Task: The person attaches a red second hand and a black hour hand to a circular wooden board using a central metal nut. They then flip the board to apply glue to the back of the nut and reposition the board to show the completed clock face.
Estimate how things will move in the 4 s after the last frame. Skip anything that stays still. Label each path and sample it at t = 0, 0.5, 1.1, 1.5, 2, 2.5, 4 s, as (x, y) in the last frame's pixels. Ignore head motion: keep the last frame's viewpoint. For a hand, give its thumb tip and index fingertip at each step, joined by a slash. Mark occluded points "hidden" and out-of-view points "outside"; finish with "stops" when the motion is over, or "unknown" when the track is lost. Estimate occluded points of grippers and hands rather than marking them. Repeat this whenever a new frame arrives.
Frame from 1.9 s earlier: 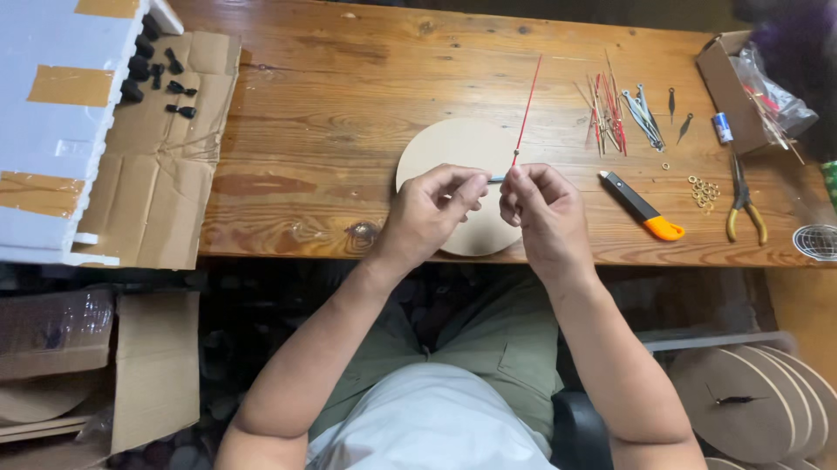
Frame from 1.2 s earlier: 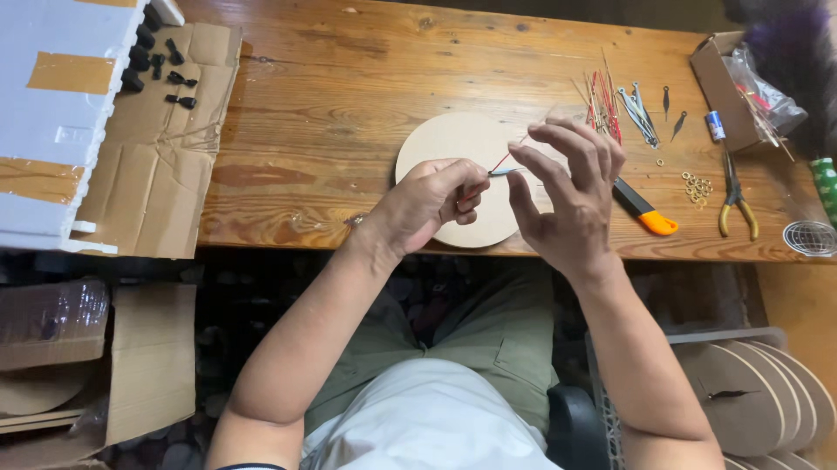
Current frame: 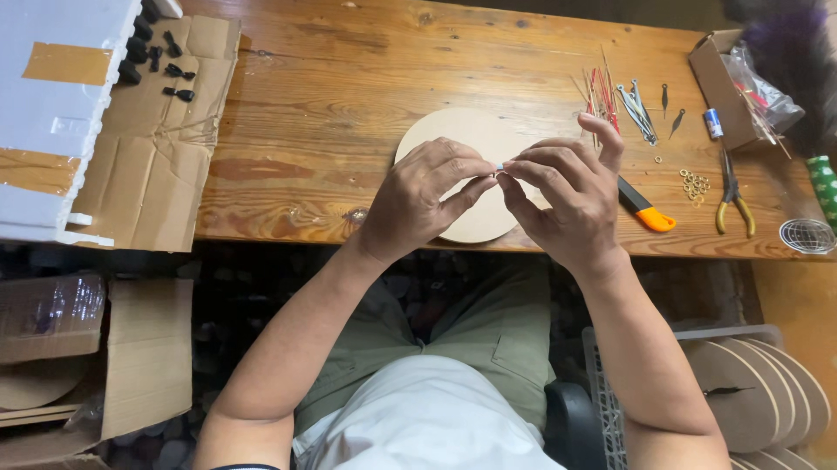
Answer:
thin red second hand: (507, 171) (503, 177) (497, 174) (500, 183) (485, 190) (497, 185) (497, 186)
left hand: (494, 178)/(498, 172) (493, 180)/(498, 180) (486, 177)/(491, 174) (479, 187)/(485, 183) (465, 196)/(470, 191) (481, 191)/(486, 175) (485, 182)/(489, 187)
right hand: (501, 170)/(504, 166) (501, 171)/(503, 171) (508, 172)/(512, 168) (519, 186)/(531, 170) (506, 202)/(512, 185) (503, 183)/(507, 182) (497, 187)/(498, 185)

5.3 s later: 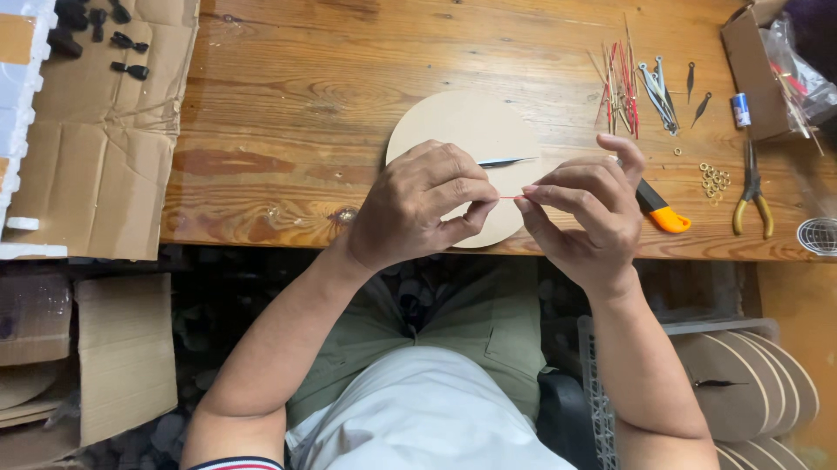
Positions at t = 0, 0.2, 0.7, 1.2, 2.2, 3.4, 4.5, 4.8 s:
thin red second hand: (504, 197) (498, 194) (489, 188) (512, 205) (511, 217) (481, 165) stops
left hand: (494, 194)/(499, 199) (485, 189)/(489, 197) (474, 182)/(470, 191) (479, 211)/(475, 186) (476, 211)/(471, 208) (456, 168)/(456, 167) (450, 164)/(446, 164) (447, 166)/(446, 165)
right hand: (518, 190)/(526, 191) (537, 188)/(544, 190) (559, 203)/(589, 184) (533, 204)/(535, 209) (509, 207)/(511, 218) (486, 166)/(482, 161) (481, 164)/(472, 159) (480, 164)/(471, 161)

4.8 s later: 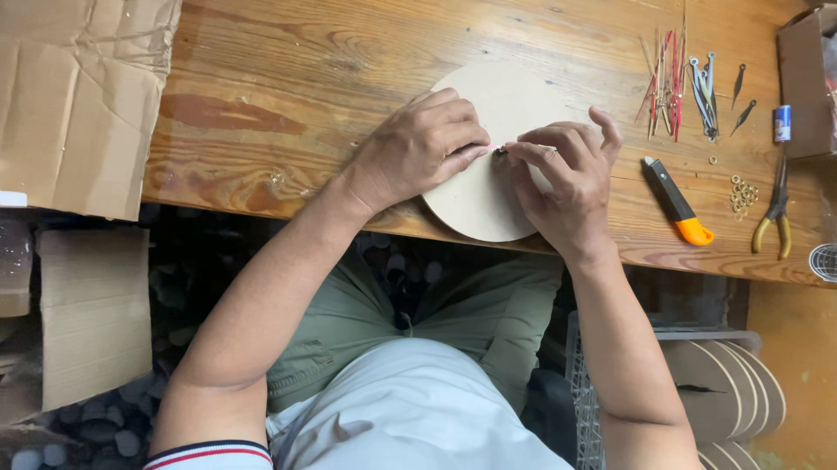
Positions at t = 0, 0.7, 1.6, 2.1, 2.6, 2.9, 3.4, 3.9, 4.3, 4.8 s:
left hand: (480, 149)/(478, 149) (488, 152)/(482, 145) (489, 150)/(479, 145) (488, 146)/(490, 144) (491, 152)/(503, 147) (492, 156)/(505, 149) (496, 156)/(503, 149) (498, 154)/(511, 151) (494, 162)/(513, 139) (442, 247)/(434, 111)
right hand: (516, 151)/(508, 147) (511, 147)/(510, 154) (513, 147)/(504, 148) (516, 151)/(501, 150) (512, 156)/(508, 158) (514, 156)/(506, 159) (513, 155)/(512, 168) (512, 153)/(516, 175) (504, 153)/(508, 150) (579, 195)/(604, 176)

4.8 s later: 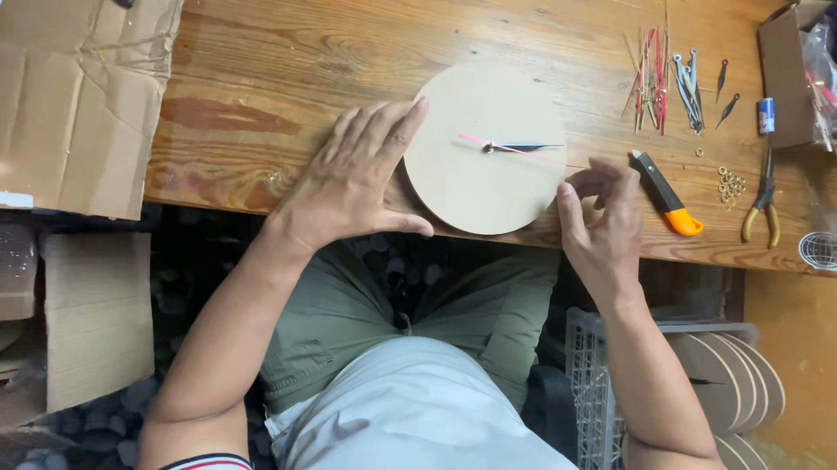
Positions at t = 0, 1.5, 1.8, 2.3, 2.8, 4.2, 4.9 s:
thin red second hand: (507, 149) (520, 114) (519, 120) (515, 139) (514, 147) (499, 178) (499, 178)
round wooden clock board with black hands: (487, 148) (495, 131) (493, 135) (487, 149) (485, 152) (473, 185) (475, 184)
left hand: (435, 239)/(423, 108) (433, 171)/(419, 100) (428, 169)/(419, 105) (423, 200)/(416, 130) (423, 184)/(413, 122) (473, 189)/(480, 165) (473, 182)/(477, 169)
right hand: (567, 187)/(590, 167) (597, 155)/(597, 115) (576, 162)/(626, 112) (580, 157)/(591, 123) (564, 162)/(578, 123) (541, 198)/(553, 165) (547, 199)/(552, 172)

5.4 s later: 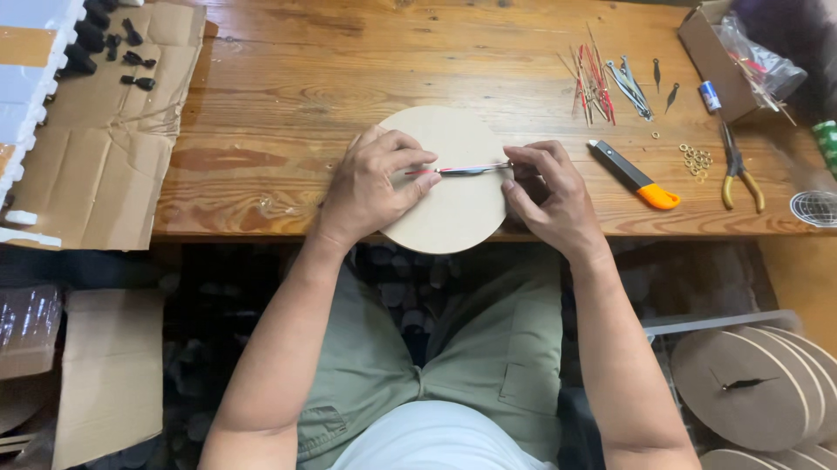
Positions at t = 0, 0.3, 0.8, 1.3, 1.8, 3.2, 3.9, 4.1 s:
left hand: (435, 178)/(434, 163) (434, 179)/(435, 164) (434, 180)/(433, 160) (435, 167)/(433, 153) (434, 170)/(433, 156) (446, 171)/(442, 159) (454, 165)/(449, 165) (454, 165)/(449, 166)
right hand: (505, 183)/(506, 150) (506, 182)/(507, 150) (506, 182)/(507, 148) (507, 181)/(507, 147) (508, 181)/(507, 150) (507, 156)/(502, 147) (508, 164)/(504, 145) (506, 164)/(503, 146)

